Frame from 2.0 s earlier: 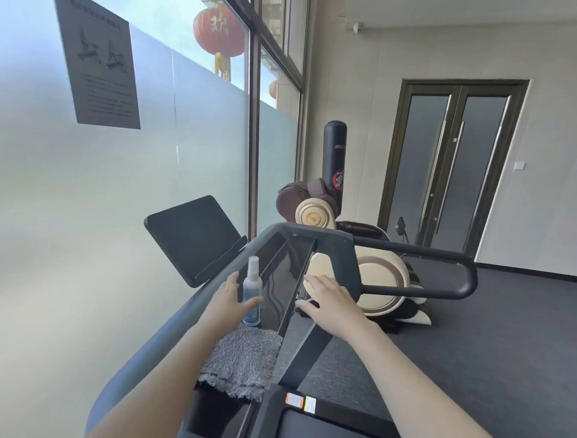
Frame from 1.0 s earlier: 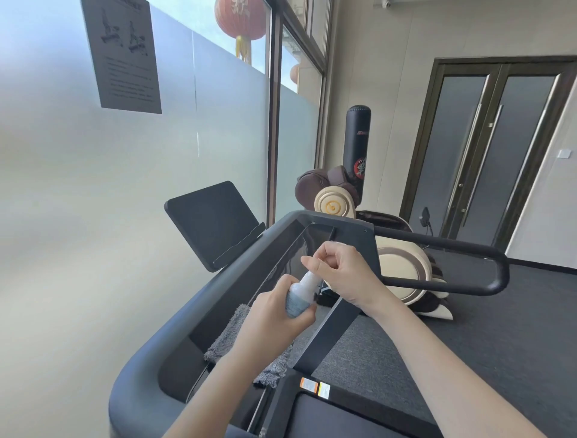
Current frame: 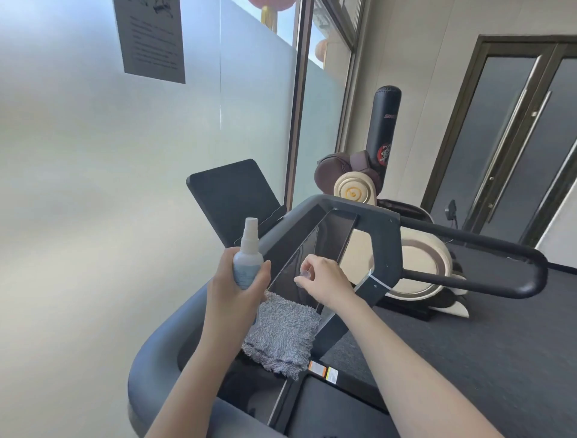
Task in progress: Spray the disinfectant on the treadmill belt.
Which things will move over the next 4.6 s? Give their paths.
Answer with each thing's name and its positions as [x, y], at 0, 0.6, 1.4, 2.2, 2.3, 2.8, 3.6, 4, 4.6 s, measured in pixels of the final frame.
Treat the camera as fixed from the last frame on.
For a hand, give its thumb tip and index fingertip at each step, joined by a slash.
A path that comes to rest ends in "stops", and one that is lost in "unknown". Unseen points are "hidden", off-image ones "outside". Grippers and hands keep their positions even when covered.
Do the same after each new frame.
small white spray bottle with blue label: [248, 266] [237, 272] [254, 284] [408, 370] [434, 404] outside outside outside outside
gray fluffy cloth: [281, 332] [281, 332] [289, 339] outside outside hidden hidden hidden outside
small clear bottle cap: [307, 273] [296, 273] hidden hidden [302, 286] [302, 286] [302, 286] hidden hidden
left hand: [266, 262]/[256, 264] [257, 268]/[245, 270] [279, 282]/[266, 279] [439, 359]/[427, 362] [470, 391]/[457, 394] outside outside outside outside
right hand: [296, 275]/[304, 274] [285, 268]/[286, 264] [277, 282]/[282, 275] [519, 316]/[527, 312] [570, 342]/outside outside unknown

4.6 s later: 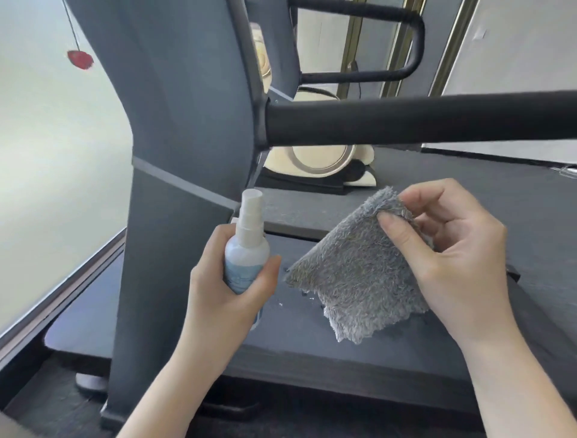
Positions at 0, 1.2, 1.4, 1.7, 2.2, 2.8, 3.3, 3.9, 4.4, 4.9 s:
small white spray bottle with blue label: [246, 262] [246, 287] [247, 286] [251, 281] [233, 279] [226, 295] [210, 309] [220, 289] [229, 256] [242, 247]
gray fluffy cloth: [362, 268] [313, 287] [312, 280] [305, 272] [283, 260] [288, 271] [287, 273] [284, 268] [283, 260] [284, 254]
left hand: [278, 264]/[259, 252] [261, 279]/[252, 285] [258, 276]/[250, 276] [260, 272]/[256, 273] [240, 274]/[238, 251] [232, 290]/[232, 266] [210, 305]/[213, 286] [223, 283]/[224, 266] [230, 252]/[231, 237] [245, 242]/[245, 228]
right hand: [380, 215]/[396, 209] [311, 253]/[316, 254] [305, 252]/[310, 252] [295, 250]/[298, 249] [270, 248]/[273, 247] [277, 254]/[280, 253] [279, 256]/[282, 255] [280, 252]/[283, 251] [281, 248]/[284, 248] [283, 243]/[285, 243]

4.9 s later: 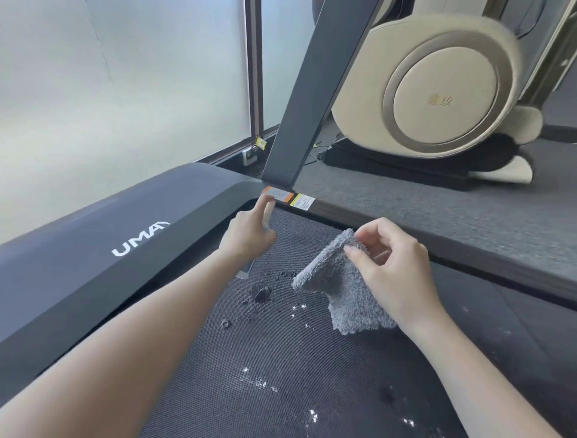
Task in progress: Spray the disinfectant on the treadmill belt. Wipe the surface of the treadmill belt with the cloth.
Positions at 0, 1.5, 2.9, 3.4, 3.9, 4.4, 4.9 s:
small white spray bottle with blue label: [258, 238] outside outside [32, 375] [48, 373] [54, 357] [101, 328]
gray fluffy cloth: [343, 284] [279, 383] [166, 329] [121, 404] [154, 350] [195, 293] [247, 243]
left hand: [265, 229]/[273, 200] [109, 419]/[107, 353] [48, 364]/[24, 312] [78, 343]/[58, 296] [91, 342]/[74, 296] [96, 325]/[78, 281] [135, 307]/[126, 265]
right hand: [347, 246]/[355, 246] [268, 323]/[280, 320] [125, 343]/[125, 306] outside/[49, 411] [112, 376]/[98, 339] [168, 305]/[161, 275] [224, 246]/[223, 226]

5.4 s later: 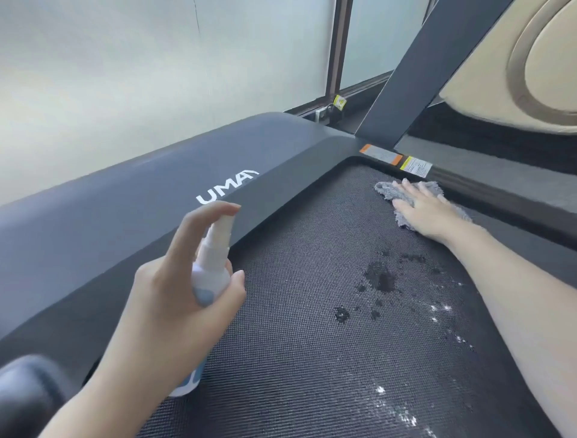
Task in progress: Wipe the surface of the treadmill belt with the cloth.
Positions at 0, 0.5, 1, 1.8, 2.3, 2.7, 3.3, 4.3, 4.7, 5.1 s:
small white spray bottle with blue label: [204, 296] [209, 303] [194, 323] [262, 342] [303, 335] [300, 346] [300, 379] outside [387, 417] [396, 384]
gray fluffy cloth: [420, 204] [385, 274] outside [447, 270] [496, 231] [489, 250] [398, 416] outside outside outside
left hand: [249, 278]/[244, 217] [244, 278]/[247, 218] [243, 290]/[249, 217] [302, 312]/[320, 240] [336, 312]/[368, 244] [347, 318]/[364, 247] [356, 349]/[384, 267] [413, 418]/[461, 343] [425, 384]/[466, 290] [421, 364]/[450, 301]
right hand: [396, 199]/[393, 182] [354, 274]/[338, 239] outside [417, 270]/[402, 237] [467, 225]/[466, 204] [458, 243]/[448, 219] outside/[329, 364] outside/[470, 385] [552, 404]/[520, 340] [550, 403]/[522, 345]

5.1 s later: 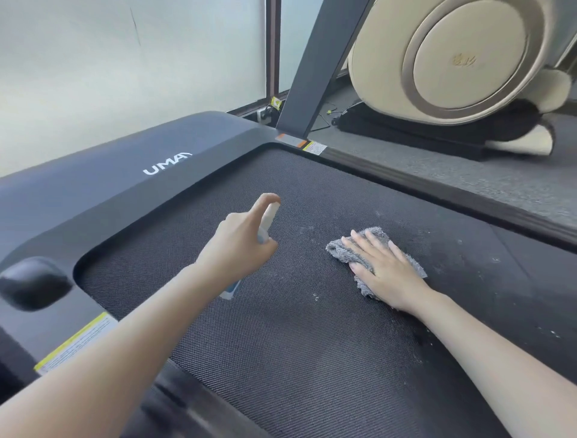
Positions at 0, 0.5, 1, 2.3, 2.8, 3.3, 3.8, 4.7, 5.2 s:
small white spray bottle with blue label: [256, 246] [263, 222] [218, 254] [178, 263] [187, 249] [211, 243] [224, 223] [227, 212] [227, 220]
gray fluffy cloth: [375, 258] [375, 259] [376, 261] [281, 253] [254, 334] [270, 277] [294, 233] [374, 192] [333, 213]
left hand: [268, 235]/[280, 201] [270, 211]/[281, 175] [232, 241]/[243, 199] [198, 250]/[208, 204] [209, 239]/[216, 193] [231, 232]/[241, 188] [246, 212]/[252, 169] [246, 207]/[254, 165] [247, 215]/[255, 171]
right hand: [352, 261]/[342, 236] [352, 262]/[343, 235] [350, 260]/[344, 235] [257, 261]/[247, 235] [235, 362]/[207, 328] [251, 290]/[233, 262] [274, 238]/[264, 216] [355, 190]/[354, 177] [313, 213]/[305, 195]

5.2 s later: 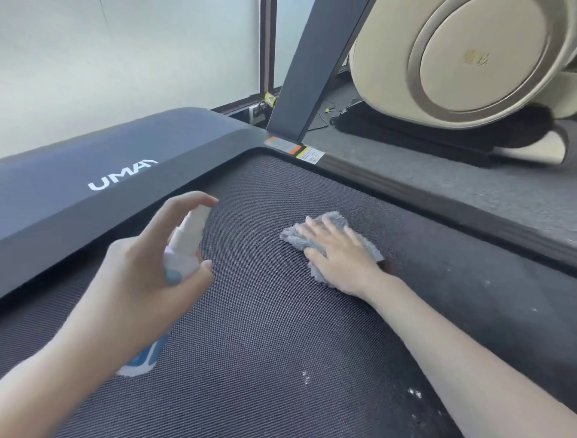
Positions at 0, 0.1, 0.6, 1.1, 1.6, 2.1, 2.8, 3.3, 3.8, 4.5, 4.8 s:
small white spray bottle with blue label: [173, 283] [164, 284] [159, 301] [145, 339] [155, 349] [207, 407] [205, 389] [192, 374] [176, 386] [155, 379] [154, 378]
gray fluffy cloth: [331, 245] [306, 269] [264, 415] outside [336, 315] [373, 270] [392, 280] [392, 280] [340, 348] [347, 321] [367, 281]
left hand: [208, 268]/[218, 207] [201, 268]/[211, 206] [202, 282]/[210, 214] [199, 307]/[208, 234] [209, 313]/[224, 242] [251, 384]/[296, 304] [230, 365]/[260, 312] [212, 354]/[238, 299] [212, 358]/[235, 291] [192, 350]/[216, 279] [193, 351]/[216, 280]
right hand: [306, 245]/[296, 219] [281, 275]/[267, 243] outside/[210, 417] outside [310, 325]/[290, 285] [347, 270]/[340, 240] [364, 279]/[358, 248] [363, 279]/[358, 248] [308, 355]/[289, 312] [319, 327]/[306, 285] [338, 278]/[332, 249]

